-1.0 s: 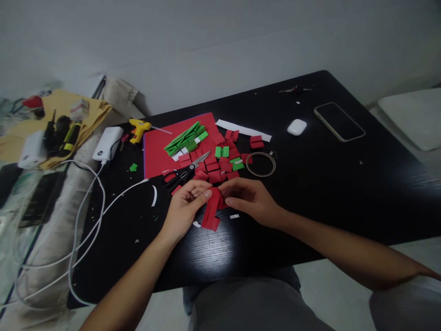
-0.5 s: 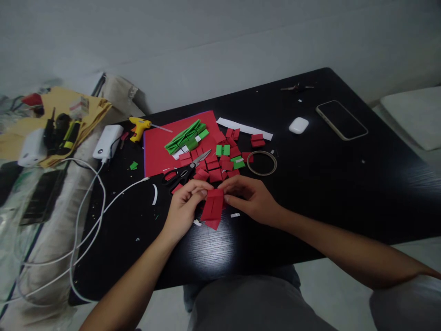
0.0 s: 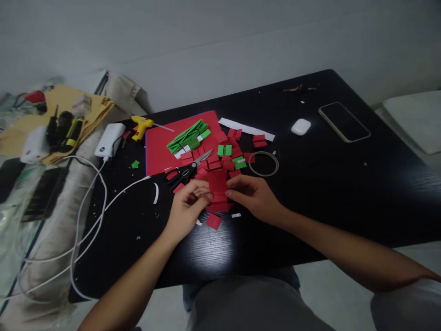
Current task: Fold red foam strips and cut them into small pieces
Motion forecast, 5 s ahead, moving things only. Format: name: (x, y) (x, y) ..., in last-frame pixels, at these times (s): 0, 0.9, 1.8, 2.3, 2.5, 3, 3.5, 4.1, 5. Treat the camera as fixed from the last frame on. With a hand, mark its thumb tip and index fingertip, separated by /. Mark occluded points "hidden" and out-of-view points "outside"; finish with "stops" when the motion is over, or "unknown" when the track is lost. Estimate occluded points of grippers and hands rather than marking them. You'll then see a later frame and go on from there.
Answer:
long red foam strip: (218, 191) (222, 207) (220, 212) (224, 214) (225, 214) (225, 214) (224, 214) (226, 215) (224, 212)
left hand: (214, 194)/(213, 192) (217, 197)/(212, 185) (216, 193)/(216, 197) stops

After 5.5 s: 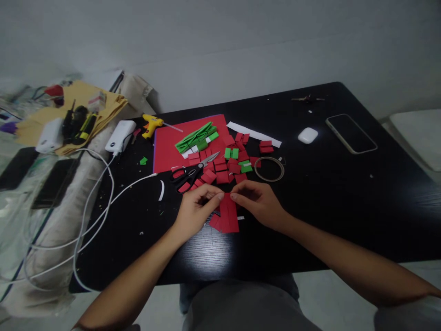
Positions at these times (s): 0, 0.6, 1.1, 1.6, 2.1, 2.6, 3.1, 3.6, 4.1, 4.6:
long red foam strip: (228, 211) (224, 207) (228, 189) (225, 191) (226, 202) (228, 208) (227, 211) (229, 204) (232, 193) (229, 187)
left hand: (224, 195)/(223, 197) (222, 192)/(220, 198) (222, 195)/(222, 193) (219, 193)/(218, 191) (217, 195)/(220, 196) (221, 197)/(221, 192) (222, 198)/(223, 198) (233, 211)/(230, 197) (232, 211)/(226, 195) (222, 199)/(224, 191)
right hand: (228, 197)/(230, 197) (229, 206)/(225, 192) (231, 195)/(227, 193) (232, 197)/(228, 190) (233, 196)/(229, 194) (230, 198)/(229, 190) (230, 200)/(229, 197) (229, 194)/(228, 189) (238, 184)/(239, 179) (241, 186)/(239, 176)

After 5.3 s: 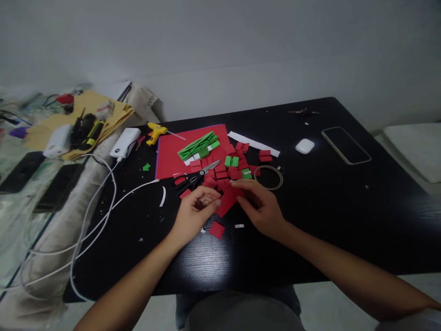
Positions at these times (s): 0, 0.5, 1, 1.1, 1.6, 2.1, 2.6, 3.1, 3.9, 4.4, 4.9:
long red foam strip: (227, 200) (229, 196) (227, 200) (227, 200) (228, 202) (226, 204) (228, 205) (226, 210) (224, 212) (226, 204) (231, 201)
left hand: (222, 201)/(219, 197) (221, 207)/(224, 197) (219, 204)/(225, 196) (220, 204)/(227, 197) (219, 203)/(224, 199) (223, 207)/(232, 195) (223, 206)/(229, 199) (225, 206)/(226, 205) (214, 196)/(219, 197) (226, 211)/(224, 198) (222, 206)/(230, 198)
right hand: (240, 198)/(232, 187) (237, 193)/(237, 180) (234, 200)/(230, 186) (234, 201)/(230, 186) (233, 198)/(229, 190) (235, 199)/(231, 195) (234, 201)/(230, 197) (231, 203)/(227, 199) (231, 202)/(227, 193) (234, 198)/(230, 189) (235, 197)/(232, 191)

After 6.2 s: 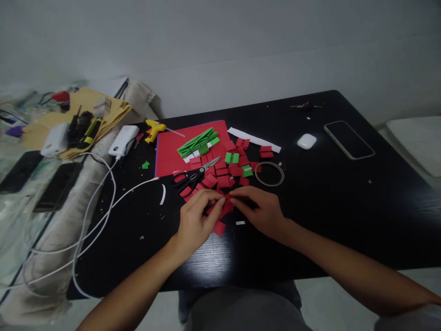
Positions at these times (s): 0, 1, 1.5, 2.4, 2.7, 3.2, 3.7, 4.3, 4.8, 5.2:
long red foam strip: (227, 205) (224, 212) (228, 217) (235, 217) (234, 217) (231, 218) (234, 217) stops
left hand: (221, 201)/(224, 201) (219, 198)/(222, 198) (225, 200)/(224, 202) (226, 200)/(225, 203) (222, 208)/(233, 203) (220, 212)/(229, 206) (222, 214)/(230, 205) (223, 218)/(231, 211) stops
right hand: (232, 200)/(228, 196) (233, 200)/(228, 200) (232, 204)/(227, 203) (232, 200)/(227, 197) (229, 203)/(226, 200) (229, 207)/(226, 201) (230, 205)/(228, 199) (230, 207)/(231, 201) stops

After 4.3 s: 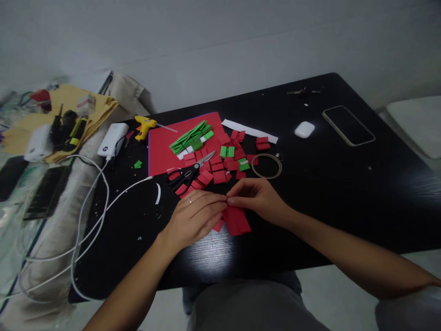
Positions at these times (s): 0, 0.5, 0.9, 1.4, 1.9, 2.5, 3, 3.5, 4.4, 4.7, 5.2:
left hand: (220, 214)/(228, 207) (218, 212)/(228, 206) (220, 211)/(227, 205) (222, 214)/(228, 207) (230, 221)/(234, 210) (231, 220)/(228, 204) (230, 220)/(231, 204) (230, 220)/(231, 206) (223, 213)/(230, 201) (224, 205)/(227, 200) (221, 207)/(228, 206)
right hand: (226, 204)/(228, 197) (226, 204)/(227, 198) (227, 205)/(230, 199) (226, 207)/(231, 199) (231, 216)/(234, 203) (230, 212)/(236, 198) (230, 210)/(239, 197) (229, 212)/(240, 198) (228, 205)/(240, 197) (226, 204)/(233, 201) (226, 205)/(235, 194)

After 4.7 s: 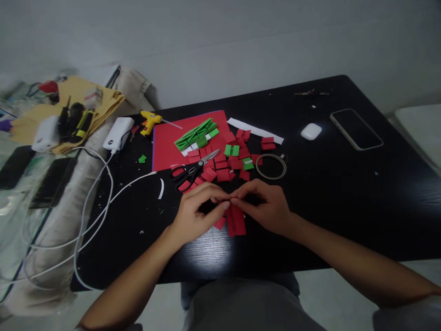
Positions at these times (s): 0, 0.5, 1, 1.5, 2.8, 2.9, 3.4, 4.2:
long red foam strip: (235, 217) (236, 217) (238, 214) (238, 211) (237, 212) (236, 209) (237, 209) (229, 209)
right hand: (230, 202)/(237, 200) (229, 203)/(239, 193) (229, 200)/(238, 192) (230, 197)/(240, 191) (230, 203)/(235, 194) (231, 201)/(236, 192) (231, 200)/(236, 192) (235, 219)/(228, 207)

